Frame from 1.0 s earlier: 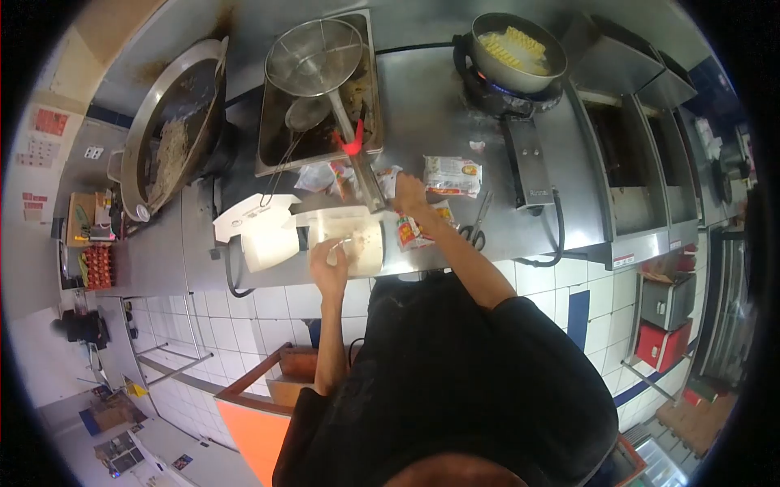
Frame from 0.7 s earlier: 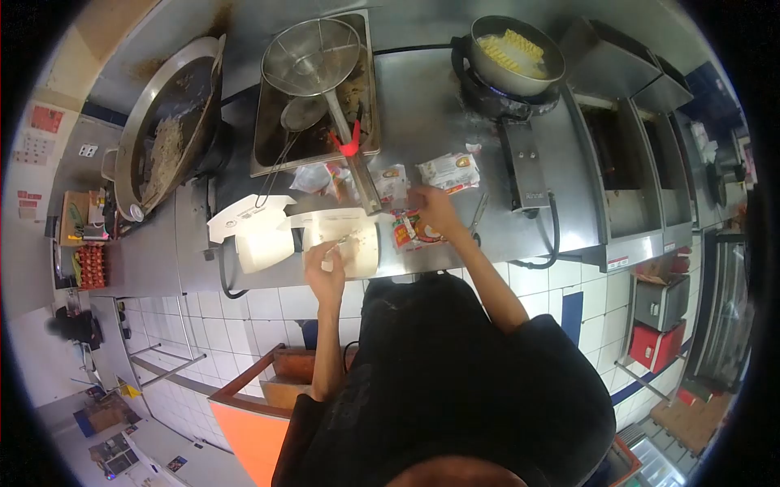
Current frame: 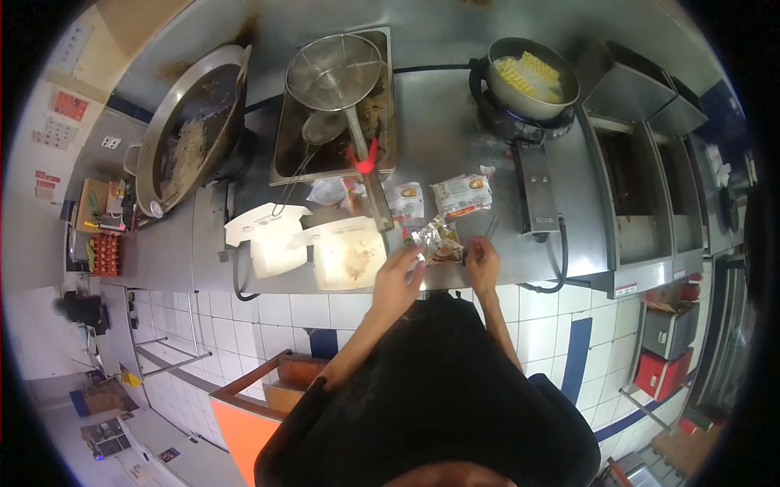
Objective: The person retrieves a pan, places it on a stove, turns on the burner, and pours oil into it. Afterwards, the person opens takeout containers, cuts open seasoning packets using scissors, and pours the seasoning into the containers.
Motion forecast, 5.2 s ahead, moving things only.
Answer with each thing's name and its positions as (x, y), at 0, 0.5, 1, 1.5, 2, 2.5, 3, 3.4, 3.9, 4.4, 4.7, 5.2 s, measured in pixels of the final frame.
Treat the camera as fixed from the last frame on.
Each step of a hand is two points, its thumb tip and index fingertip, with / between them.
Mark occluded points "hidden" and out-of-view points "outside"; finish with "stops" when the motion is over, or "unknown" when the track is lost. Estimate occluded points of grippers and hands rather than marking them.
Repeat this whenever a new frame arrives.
clear oil and sauce sachet: hidden hidden hidden (330, 188) (328, 189) (320, 188) (295, 183) (296, 179) (294, 172) (297, 171) (308, 165) (347, 161)
opened white noodle wrapper: (406, 201) (402, 196) (365, 199) (357, 200) (357, 199) (360, 198) (363, 192) (361, 197) (374, 198) (397, 183) stops
left hand: (420, 264)/(420, 246) (342, 205)/(339, 201) (339, 209)/(337, 208) (321, 196)/(321, 197) (316, 199)/(319, 199) (304, 199)/(310, 201) (291, 200)/(298, 199) (289, 200)/(294, 193) (291, 196)/(298, 189) (293, 195)/(300, 187) (301, 189)/(310, 180) (339, 179)/(337, 164)
right hand: (475, 247)/(471, 242) (400, 201)/(415, 197) (385, 206)/(387, 211) (363, 200)/(364, 200) (366, 210)/(367, 209) (353, 215)/(356, 212) (396, 202)/(398, 200) (383, 206)/(386, 197) (394, 189)/(394, 190) (405, 183)/(404, 176) (407, 186)/(405, 180) (433, 174)/(436, 159)

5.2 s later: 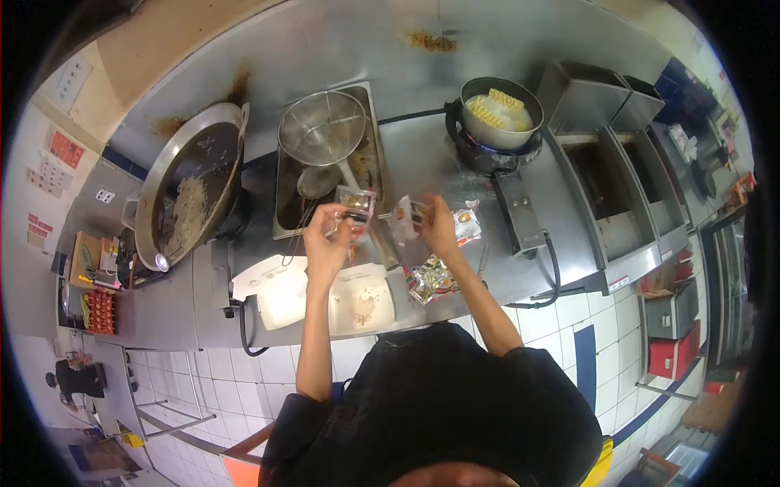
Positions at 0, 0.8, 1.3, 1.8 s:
clear oil and sauce sachet: (356, 206) (435, 190) (461, 203) (491, 230)
clear oil and sauce sachet: (419, 214) (460, 205) (464, 204) (494, 232)
opened white noodle wrapper: (402, 220) (439, 225) stops
left hand: (351, 223)/(347, 209) (429, 207)/(418, 192) (460, 234)/(464, 219) (382, 203)/(355, 192)
right hand: (427, 213)/(428, 199) (469, 207)/(460, 197) (472, 214)/(463, 210) (505, 229)/(493, 224)

